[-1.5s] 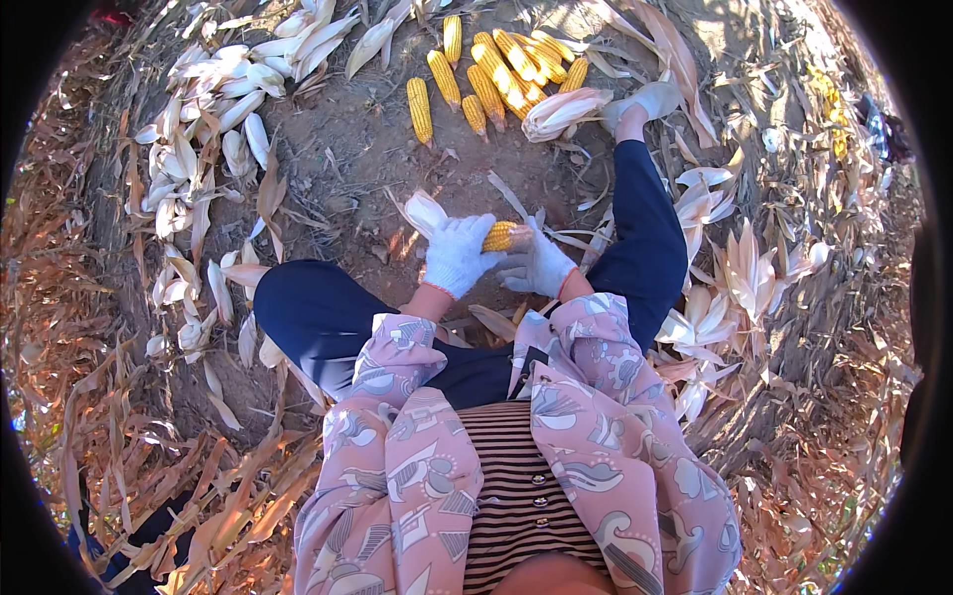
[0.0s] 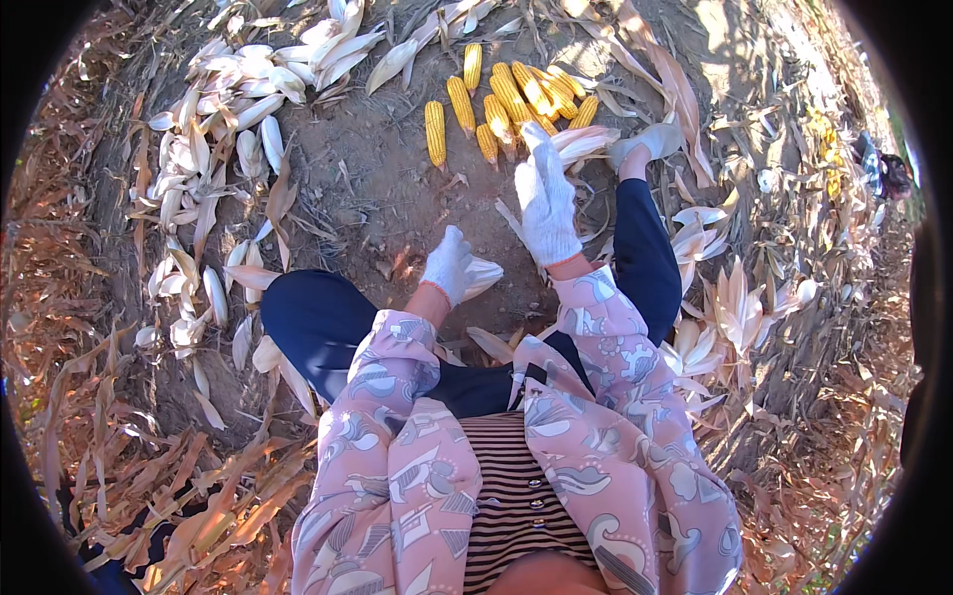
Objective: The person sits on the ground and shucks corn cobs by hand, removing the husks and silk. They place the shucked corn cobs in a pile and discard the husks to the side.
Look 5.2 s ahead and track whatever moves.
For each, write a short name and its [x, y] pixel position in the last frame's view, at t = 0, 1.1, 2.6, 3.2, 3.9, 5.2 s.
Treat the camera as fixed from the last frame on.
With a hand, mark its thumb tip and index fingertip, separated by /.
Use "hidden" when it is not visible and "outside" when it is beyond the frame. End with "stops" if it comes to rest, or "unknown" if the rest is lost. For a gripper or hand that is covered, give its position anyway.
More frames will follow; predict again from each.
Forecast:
long dry brown corn leaf: [280, 201] [280, 201] [280, 201] [280, 201] [280, 201] [345, 332]
loose pinkish husk leaves: hidden [499, 310] [499, 310] [544, 330] hidden hidden
left hand: [464, 228]/[479, 228] [384, 213]/[392, 200] [474, 269]/[444, 264] [529, 365]/[532, 357] [283, 287]/[277, 275] [350, 355]/[342, 357]
right hand: [509, 181]/[521, 147] [501, 287]/[483, 283] [682, 300]/[683, 290] [601, 241]/[599, 234] [618, 263]/[618, 255] [702, 247]/[704, 242]

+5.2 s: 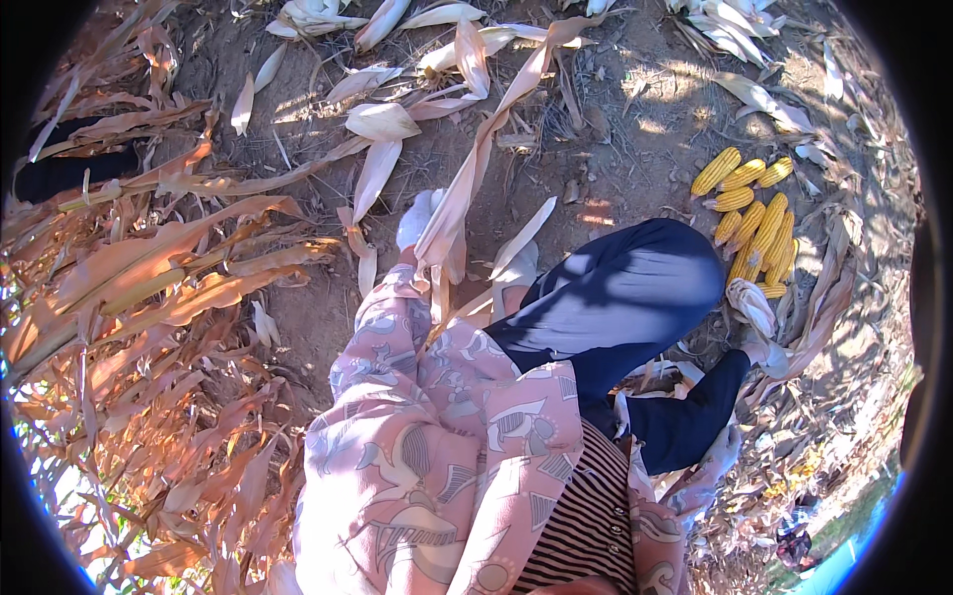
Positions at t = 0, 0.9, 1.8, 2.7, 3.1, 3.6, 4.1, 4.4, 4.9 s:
large ear of corn: outside outside outside [778, 279] [696, 333] [670, 323] [642, 342] stops
long dry brown corn leaf: [465, 186] [629, 91] stops
left hand: [452, 212]/[438, 202] [499, 90]/[497, 83] [521, 12]/outside [794, 258]/[785, 251] [620, 338]/[615, 320] [687, 321]/[689, 291] [662, 321]/[663, 311] [656, 314]/[654, 306] [657, 324]/[658, 317]
right hand: [722, 439]/[724, 436] [727, 434]/[729, 433] [724, 440]/[724, 439] [683, 326]/[676, 306] [706, 345]/[700, 320] [657, 329]/[671, 316] [665, 325]/[665, 318] [666, 325]/[663, 318] [676, 329]/[670, 322]

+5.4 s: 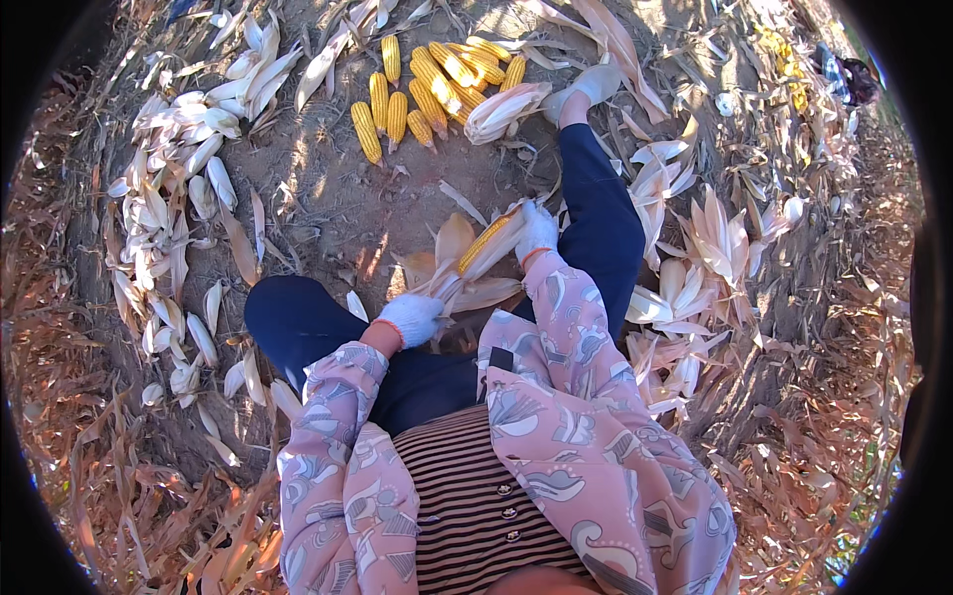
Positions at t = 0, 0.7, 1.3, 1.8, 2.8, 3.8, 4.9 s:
large ear of corn: [487, 245] [480, 264] [468, 297] [475, 294] [363, 235] [482, 245] [456, 287]
left hand: [444, 331]/[437, 315] [479, 263]/[462, 234] [474, 278]/[449, 242] [465, 276]/[460, 265] [355, 210]/[347, 211] [403, 306]/[407, 303] [439, 292]/[421, 276]
right hand: [528, 200]/[522, 201] [494, 217]/[484, 215] [471, 247]/[473, 245] [462, 247]/[471, 245] [484, 223]/[473, 232] [471, 238]/[470, 214] [469, 281]/[459, 267]

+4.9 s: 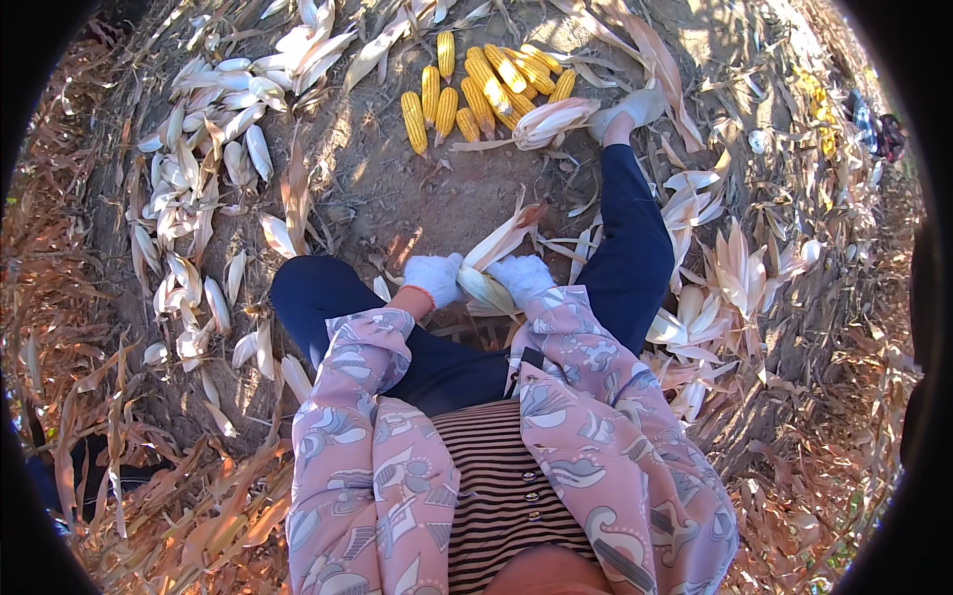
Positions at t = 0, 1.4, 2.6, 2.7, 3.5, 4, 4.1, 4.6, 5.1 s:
large ear of corn: [485, 286] [475, 285] [490, 324] [476, 291] [495, 266] [559, 203] [547, 215] [523, 239] [495, 263]
bunch of pale husk leaves: hidden hidden hidden hidden [504, 225] [540, 144] [537, 151] [488, 194] [449, 229]
left hand: [469, 288]/[453, 270] [387, 219]/[382, 216] [659, 206]/[656, 199] [621, 177]/[618, 172] [432, 177]/[425, 167] [528, 330]/[538, 321] [535, 318]/[537, 311] [505, 256]/[508, 242] [499, 243]/[492, 231]
right hand: [499, 281]/[490, 267] [467, 291]/[457, 271] [490, 312]/[487, 286] [487, 311]/[485, 286] [505, 283]/[504, 251] [543, 203]/[551, 188] [540, 203]/[541, 193] [517, 218]/[522, 207] [488, 266]/[499, 239]

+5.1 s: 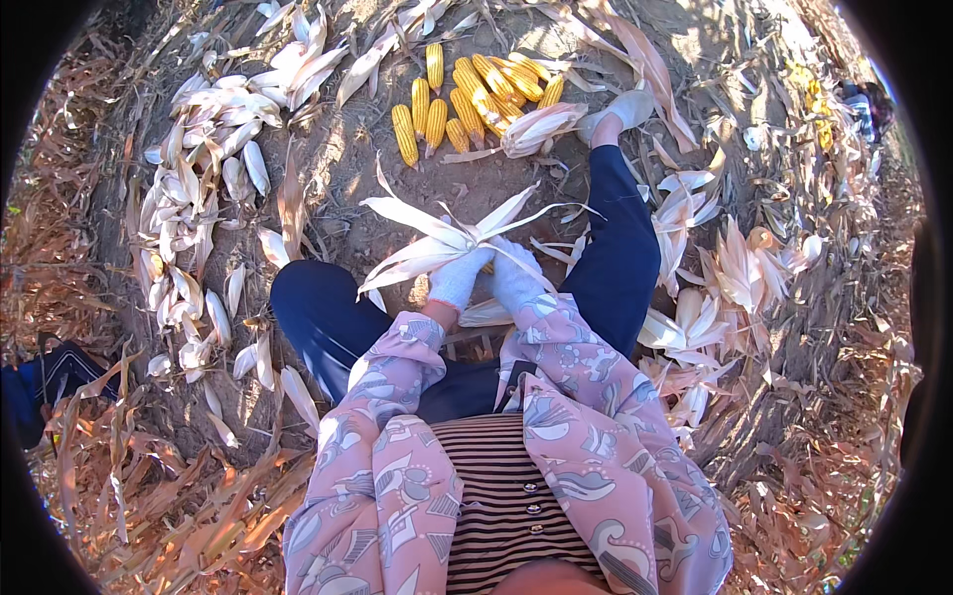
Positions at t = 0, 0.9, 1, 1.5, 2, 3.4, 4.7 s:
large ear of corn: [485, 271] [474, 255] [479, 256] [461, 279] [471, 297] [472, 286] [477, 234]
bunch of pale husk leaves: [439, 238] [404, 206] [409, 206] [389, 211] [410, 201] [424, 186] hidden
left hand: [488, 250]/[482, 238] [443, 228]/[446, 220] [441, 222]/[446, 216] [404, 206]/[416, 207] [409, 198]/[426, 198] [435, 196]/[438, 224] [487, 249]/[475, 236]
right hand: [479, 274]/[489, 247] [484, 279]/[482, 244] [488, 277]/[487, 243] [445, 306]/[462, 275] [461, 266]/[454, 247] [458, 275]/[466, 255] [498, 231]/[490, 221]

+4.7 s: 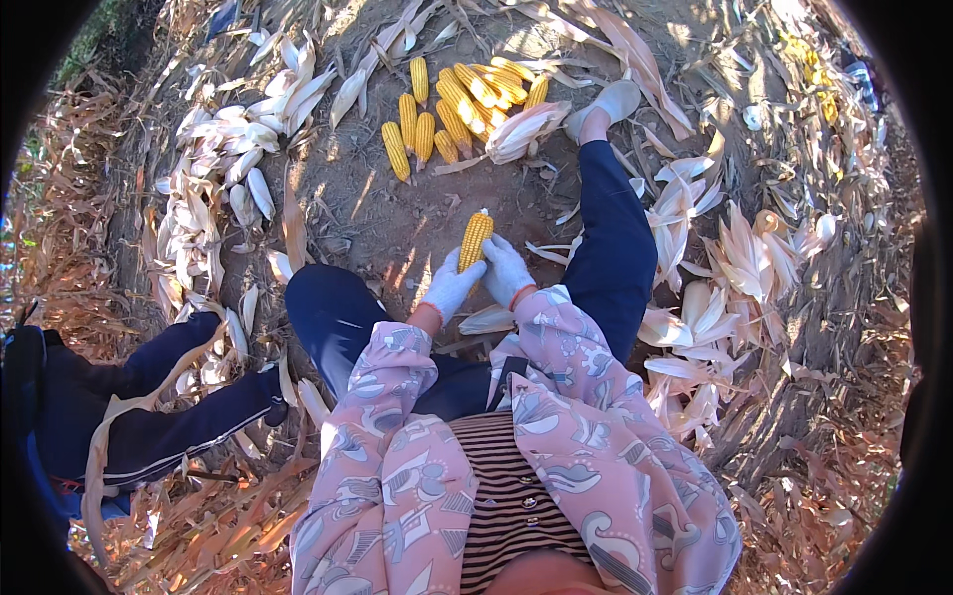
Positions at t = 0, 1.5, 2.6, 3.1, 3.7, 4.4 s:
large ear of corn: [475, 242] [436, 126] stops
left hand: [478, 258]/[468, 246] [405, 197]/[401, 177] [482, 243]/[478, 245] [510, 262]/[513, 252] [273, 251]/[263, 249] [292, 277]/[265, 288]
right hand: [488, 240]/[482, 230] [454, 296]/[455, 283] [473, 286]/[471, 274] [490, 226]/[489, 210] [490, 235]/[489, 224] [485, 261]/[488, 252]

